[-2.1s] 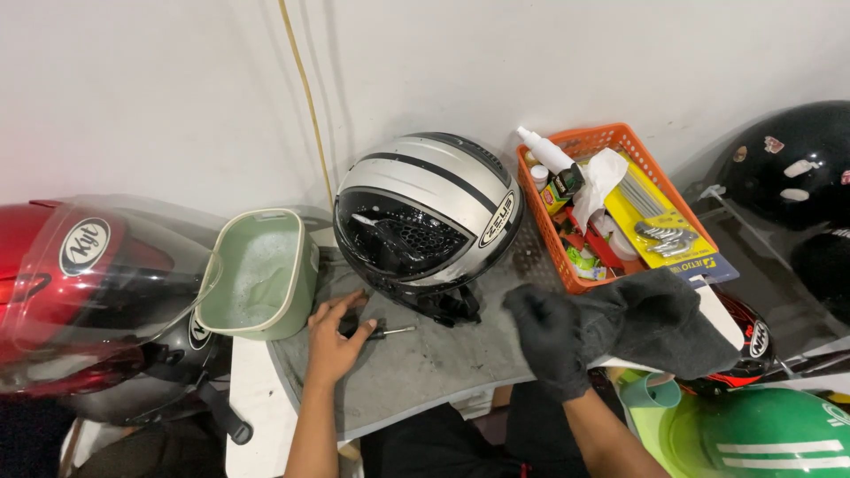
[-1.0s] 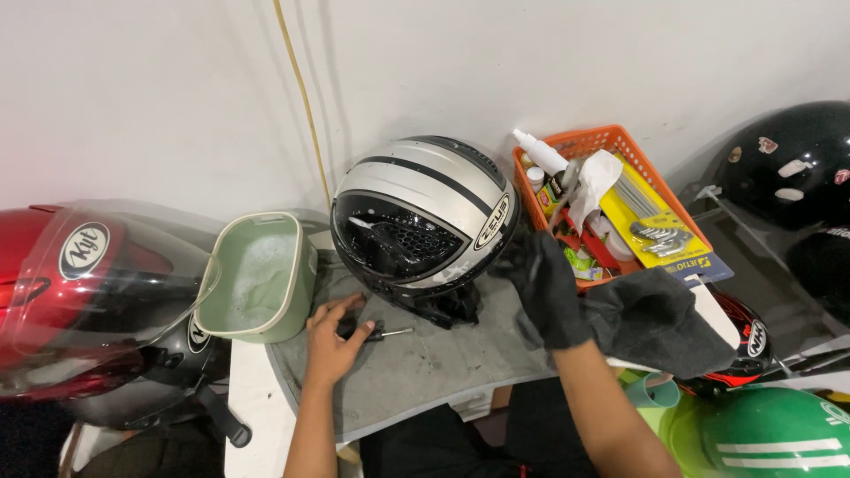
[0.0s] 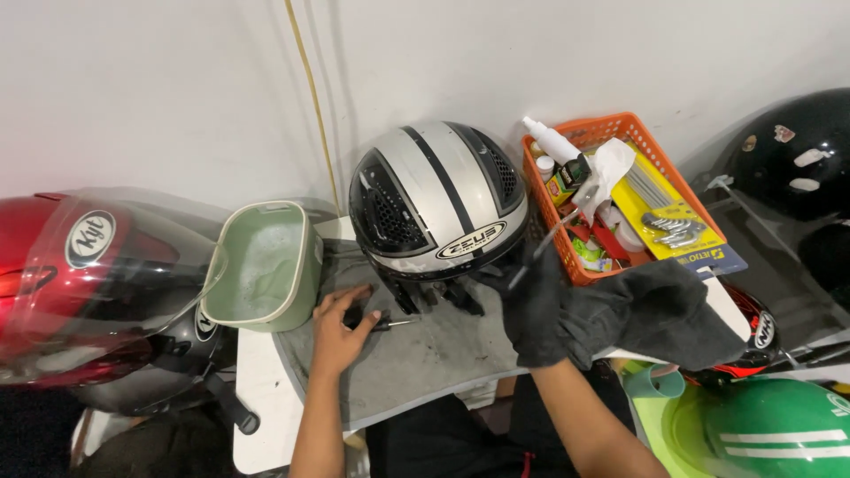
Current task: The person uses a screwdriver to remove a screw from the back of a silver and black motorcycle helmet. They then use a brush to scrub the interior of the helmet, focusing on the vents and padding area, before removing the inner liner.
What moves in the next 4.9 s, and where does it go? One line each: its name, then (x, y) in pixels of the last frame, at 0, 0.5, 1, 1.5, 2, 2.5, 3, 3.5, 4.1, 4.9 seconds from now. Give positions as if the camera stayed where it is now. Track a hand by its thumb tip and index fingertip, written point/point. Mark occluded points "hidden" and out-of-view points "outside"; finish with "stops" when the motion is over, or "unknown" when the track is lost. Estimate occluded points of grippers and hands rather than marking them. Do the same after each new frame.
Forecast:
toothbrush: (542, 247) (511, 290) (479, 313) (482, 289) (458, 296) (488, 301) (510, 280) (523, 267) (552, 221) (526, 239)
right hand: (529, 230)/(501, 220) (511, 303)/(500, 319) (487, 314)/(471, 332) (482, 305)/(463, 311) (464, 318)/(450, 330) (502, 309)/(481, 325) (516, 293)/(495, 310) (528, 285)/(512, 292) (541, 226)/(514, 213) (503, 243)/(502, 228)

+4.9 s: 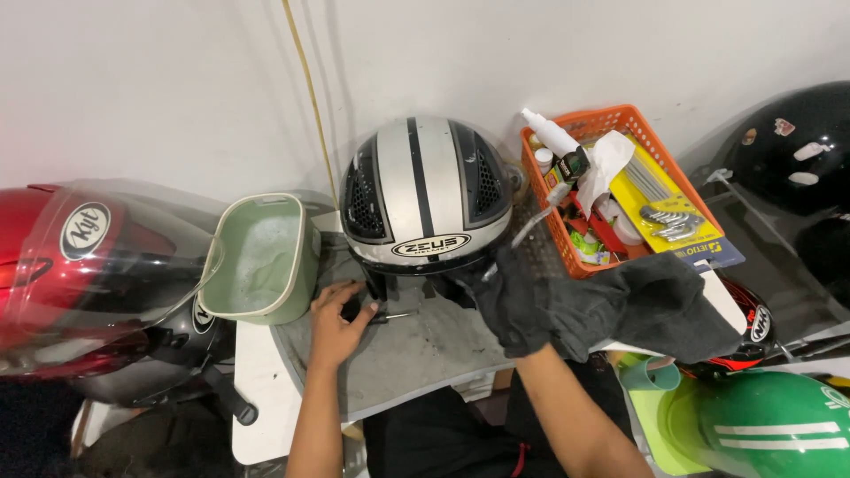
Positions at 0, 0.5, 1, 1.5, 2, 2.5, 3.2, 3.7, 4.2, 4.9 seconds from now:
toothbrush: (523, 232) (498, 276) (498, 274) (477, 293) (488, 287) (499, 276) (439, 296) (465, 289) (388, 287) (389, 272)
right hand: (500, 236)/(499, 221) (502, 290)/(483, 313) (498, 281)/(485, 304) (483, 293)/(475, 328) (491, 290)/(482, 327) (501, 285)/(489, 315) (448, 302)/(432, 284) (469, 302)/(455, 309) (391, 296)/(390, 293) (394, 272)/(407, 256)

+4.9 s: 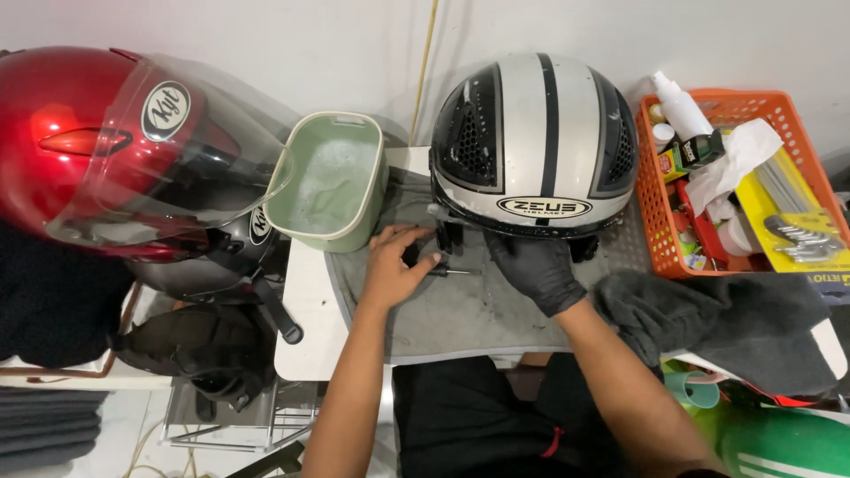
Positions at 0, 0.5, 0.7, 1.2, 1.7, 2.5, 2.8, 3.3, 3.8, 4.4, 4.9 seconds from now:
toothbrush: (471, 226) (472, 238) (406, 256) (330, 202) (380, 213) (491, 239) (481, 230) (491, 229) (483, 230) (484, 248) (485, 238)
left hand: (434, 254)/(433, 232) (435, 254)/(431, 235) (429, 256)/(434, 235) (401, 265)/(401, 243) (426, 256)/(427, 246) (426, 262)/(428, 279) (425, 259)/(425, 279) (428, 260)/(429, 279) (427, 265)/(436, 268) stops
right hand: (479, 227)/(493, 213) (480, 244)/(479, 232) (426, 268)/(417, 259) (341, 203)/(346, 199) (392, 222)/(387, 210) (497, 226)/(506, 211) (501, 223)/(509, 207) (506, 225)/(515, 205) (493, 230)/(507, 214) (496, 245)/(494, 235) (499, 235)/(503, 224)

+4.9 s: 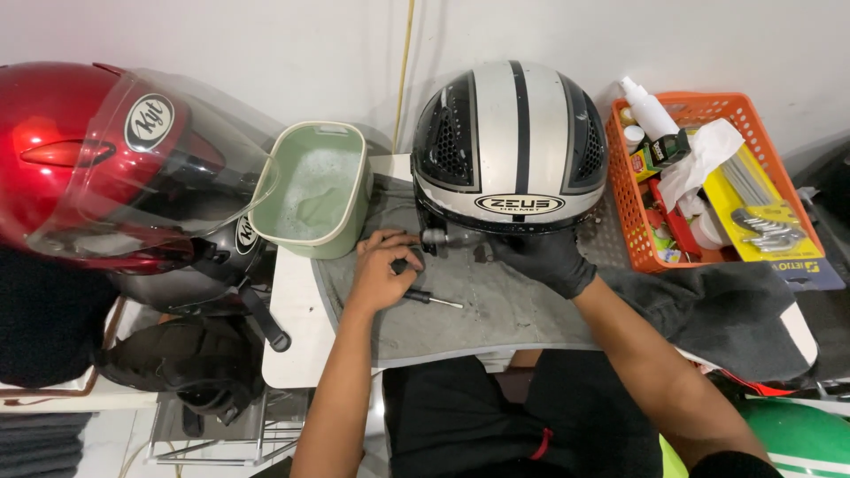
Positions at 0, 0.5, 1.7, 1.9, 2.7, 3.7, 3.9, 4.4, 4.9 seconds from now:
toothbrush: (465, 239) (465, 241) (491, 235) (485, 236) (587, 255) (602, 217) (637, 230) (631, 223) (590, 235)
left hand: (411, 268)/(420, 270) (411, 269)/(421, 269) (413, 270)/(421, 270) (412, 270)/(421, 269) (414, 266)/(421, 264) (463, 260)/(424, 201) (392, 228)/(411, 191) (380, 252)/(405, 164) (414, 255)/(392, 204)
right hand: (478, 235)/(482, 225) (466, 237)/(478, 214) (487, 225)/(492, 208) (490, 246)/(489, 232) (611, 267)/(590, 263) (614, 242)/(611, 230) (631, 224)/(620, 207) (580, 228)/(590, 221) (548, 242)/(556, 252)

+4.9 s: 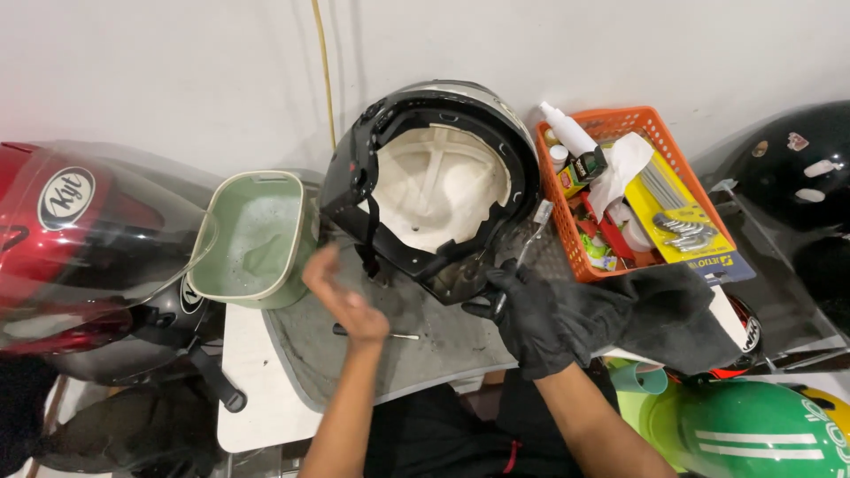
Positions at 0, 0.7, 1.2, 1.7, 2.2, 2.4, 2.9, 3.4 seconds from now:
toothbrush: (523, 255) (560, 246) (570, 164) (573, 207) (546, 246) (538, 259) (521, 276) (503, 291)
left hand: (351, 299)/(326, 250) (450, 295)/(433, 324) (450, 298)/(439, 282) (450, 297)/(442, 285) (443, 297)/(443, 293) (438, 298)/(443, 300) (418, 303)/(436, 321) (421, 304)/(435, 319)
right hand: (486, 266)/(495, 274) (561, 257)/(562, 247) (608, 178)/(608, 161) (597, 221)/(600, 204) (556, 263)/(554, 250) (548, 275)/(549, 260) (533, 289)/(528, 280) (515, 306)/(515, 296)

